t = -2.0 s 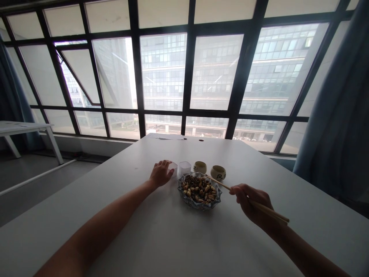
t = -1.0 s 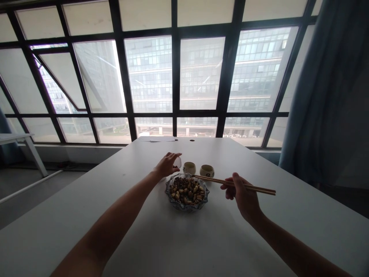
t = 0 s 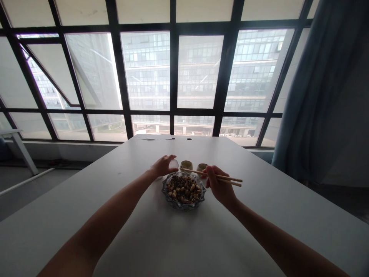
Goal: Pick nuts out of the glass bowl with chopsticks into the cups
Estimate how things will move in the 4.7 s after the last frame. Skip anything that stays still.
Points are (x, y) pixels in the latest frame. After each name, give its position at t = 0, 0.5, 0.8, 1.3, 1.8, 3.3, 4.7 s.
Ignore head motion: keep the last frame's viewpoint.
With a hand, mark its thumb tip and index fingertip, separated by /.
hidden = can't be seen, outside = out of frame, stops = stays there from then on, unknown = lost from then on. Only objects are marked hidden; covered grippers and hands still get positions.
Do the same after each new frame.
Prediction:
wooden chopsticks: (212, 176) (218, 191) (219, 187) (216, 192) (219, 194) (227, 184) (221, 200)
left hand: (177, 171)/(177, 158) (173, 166)/(172, 163) (171, 177)/(166, 181) (167, 180)/(168, 178) (170, 178)/(171, 174) (160, 172)/(156, 163) (160, 178)/(161, 165)
right hand: (206, 167)/(203, 175) (209, 182)/(209, 193) (213, 177)/(210, 189) (207, 183)/(207, 194) (212, 182)/(209, 194) (228, 172)/(221, 182) (211, 194)/(212, 200)

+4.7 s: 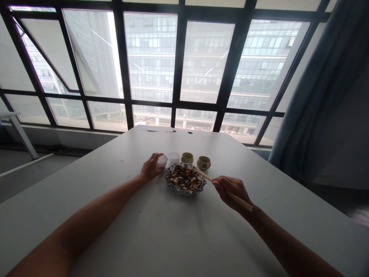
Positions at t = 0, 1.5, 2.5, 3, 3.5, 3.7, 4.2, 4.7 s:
wooden chopsticks: (222, 189) (229, 177) (230, 175) (224, 190) (195, 166) (196, 164) (218, 166) (215, 172)
left hand: (162, 167)/(163, 155) (162, 165)/(164, 152) (172, 159)/(170, 149) (174, 160)/(178, 149) (174, 161)/(176, 149) (173, 162)/(175, 149) (175, 161)/(172, 151) (163, 163)/(160, 155)
right hand: (213, 183)/(213, 188) (228, 167)/(221, 175) (231, 164)/(222, 173) (212, 186)/(213, 188) (187, 164)/(189, 167) (188, 162)/(189, 164) (214, 152)/(213, 170) unknown

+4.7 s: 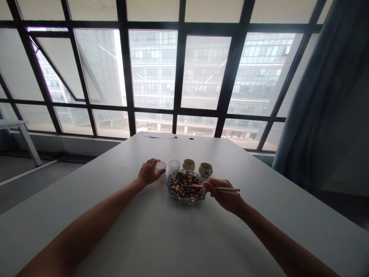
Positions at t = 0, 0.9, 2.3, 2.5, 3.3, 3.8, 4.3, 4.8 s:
wooden chopsticks: (217, 180) (213, 192) (220, 187) (221, 187) (221, 185) (226, 180) (226, 181) (224, 192)

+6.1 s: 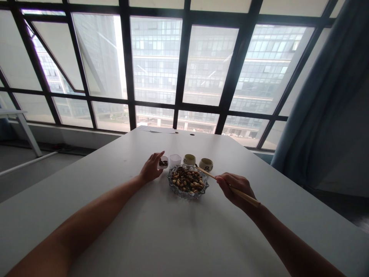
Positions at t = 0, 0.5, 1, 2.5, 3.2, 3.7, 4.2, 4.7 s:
wooden chopsticks: (227, 185) (226, 185) (206, 180) (220, 179) (210, 191) (214, 189) (216, 188) (210, 193)
right hand: (217, 179)/(218, 186) (217, 179)/(217, 186) (199, 173)/(200, 181) (218, 167)/(213, 179) (202, 184)/(208, 195) (207, 182)/(214, 195) (209, 180)/(217, 193) (200, 189)/(208, 196)

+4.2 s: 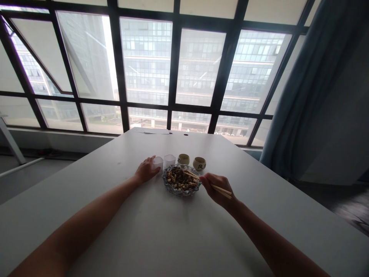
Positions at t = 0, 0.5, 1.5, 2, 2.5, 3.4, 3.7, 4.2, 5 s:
wooden chopsticks: (208, 184) (203, 189) (202, 188) (200, 190) (198, 189) (202, 184) (203, 186) (203, 183) (201, 185)
right hand: (201, 177)/(209, 188) (193, 186)/(201, 192) (193, 182)/(199, 192) (191, 183)/(197, 192) (188, 183)/(192, 189) (195, 178)/(199, 188) (194, 179)/(199, 189) (195, 176)/(199, 187) (193, 179)/(198, 189)

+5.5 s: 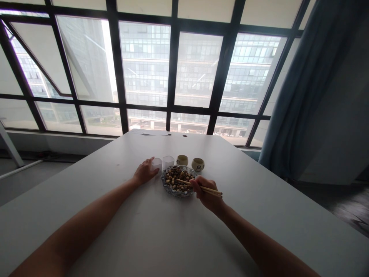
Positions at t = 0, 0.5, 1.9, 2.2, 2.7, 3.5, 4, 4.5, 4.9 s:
wooden chopsticks: (199, 187) (208, 178) (199, 197) (200, 197) (201, 197) (203, 193) (211, 184) (214, 183) (215, 183)
left hand: (157, 169)/(154, 157) (157, 169)/(154, 157) (157, 169)/(154, 157) (158, 169)/(154, 157) (158, 169)/(154, 157) (158, 168)/(153, 158) (168, 162)/(163, 149) (171, 163)/(171, 149) (170, 162)/(175, 150)
right hand: (191, 180)/(196, 190) (204, 169)/(205, 179) (189, 194)/(195, 197) (189, 194)/(195, 197) (189, 193)/(196, 197) (193, 186)/(199, 193) (202, 178)/(209, 187) (205, 177)/(211, 186) (206, 177)/(211, 185)

